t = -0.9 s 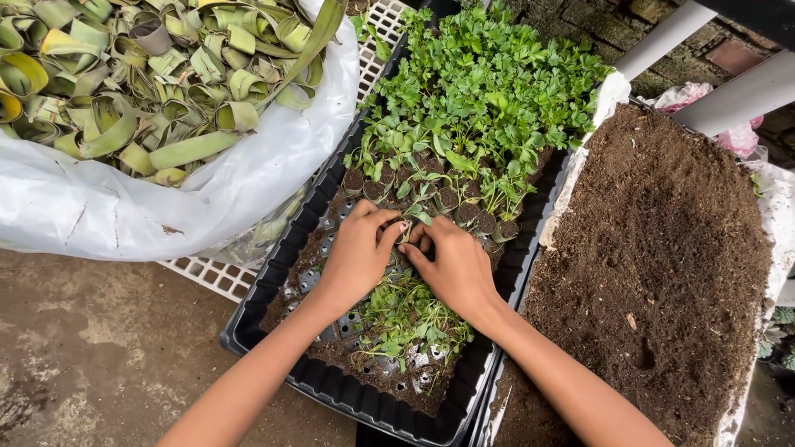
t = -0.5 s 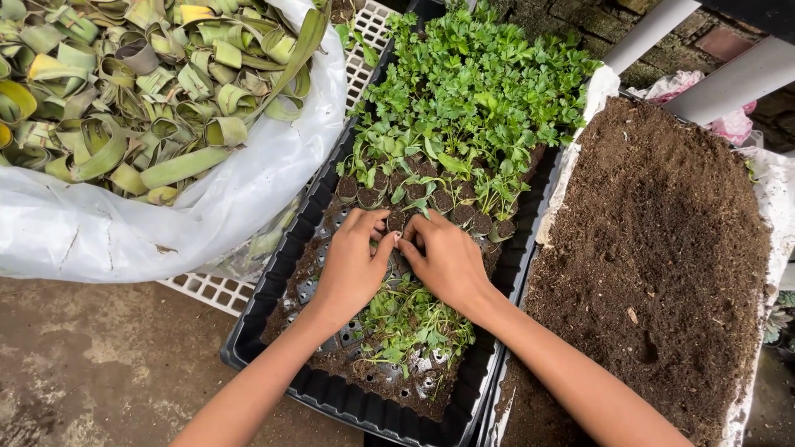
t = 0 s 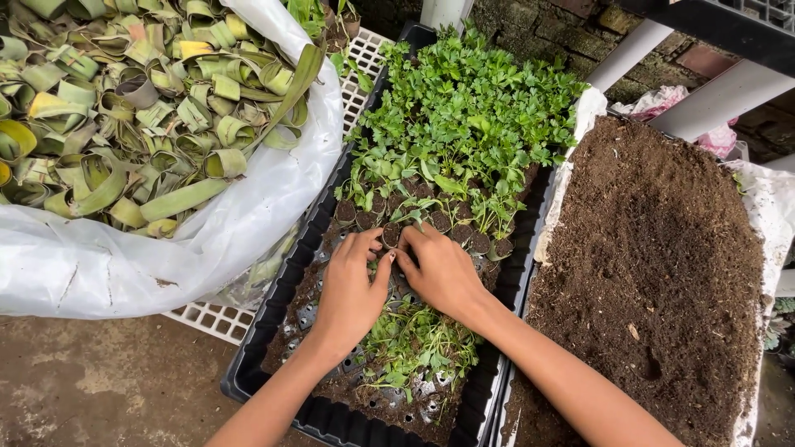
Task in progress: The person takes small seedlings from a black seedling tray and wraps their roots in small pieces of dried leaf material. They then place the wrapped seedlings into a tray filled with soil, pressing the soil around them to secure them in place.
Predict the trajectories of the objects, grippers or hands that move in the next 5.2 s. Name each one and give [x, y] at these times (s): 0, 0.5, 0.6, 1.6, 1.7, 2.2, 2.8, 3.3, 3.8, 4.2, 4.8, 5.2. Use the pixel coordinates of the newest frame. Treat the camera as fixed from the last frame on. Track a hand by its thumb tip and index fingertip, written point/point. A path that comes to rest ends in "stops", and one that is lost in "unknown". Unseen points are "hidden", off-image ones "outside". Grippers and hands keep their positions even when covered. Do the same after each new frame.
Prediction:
small rolled leaf ring: [226, 163] [226, 163] [226, 163] [226, 163] [226, 163] [226, 163] [226, 163] [227, 165] [306, 188] [490, 283] [626, 364] [627, 354]
left hand: [386, 256]/[380, 232] [380, 252]/[379, 228] [381, 253]/[380, 230] [381, 259]/[384, 240] [383, 258]/[382, 235] [378, 256]/[381, 235] [177, 167]/[193, 139] [205, 161]/[215, 155] [224, 167]/[239, 147] [444, 309]/[474, 275] [588, 367]/[621, 373] [593, 362]/[620, 361]
right hand: [401, 254]/[407, 259] [404, 254]/[406, 242] [405, 256]/[405, 238] [405, 282]/[401, 246] [401, 279]/[401, 235] [409, 287]/[411, 242] [289, 183]/[281, 157] [241, 188]/[208, 143] [310, 203]/[294, 164] [486, 304]/[480, 264] [631, 386]/[629, 343] [661, 384]/[667, 328]

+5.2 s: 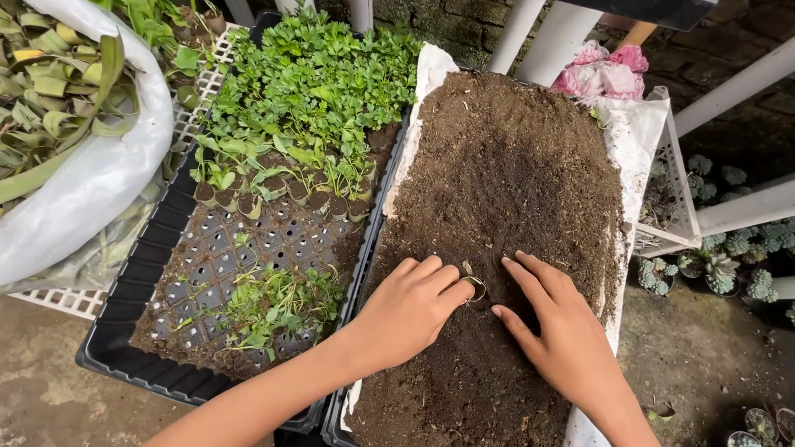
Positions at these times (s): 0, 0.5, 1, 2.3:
left hand: [440, 301]/[461, 296] [442, 303]/[463, 292] [450, 299]/[467, 294] [454, 289]/[460, 285]
right hand: [498, 312]/[505, 260] [492, 307]/[503, 252] [482, 318]/[489, 268] [467, 331]/[478, 290]

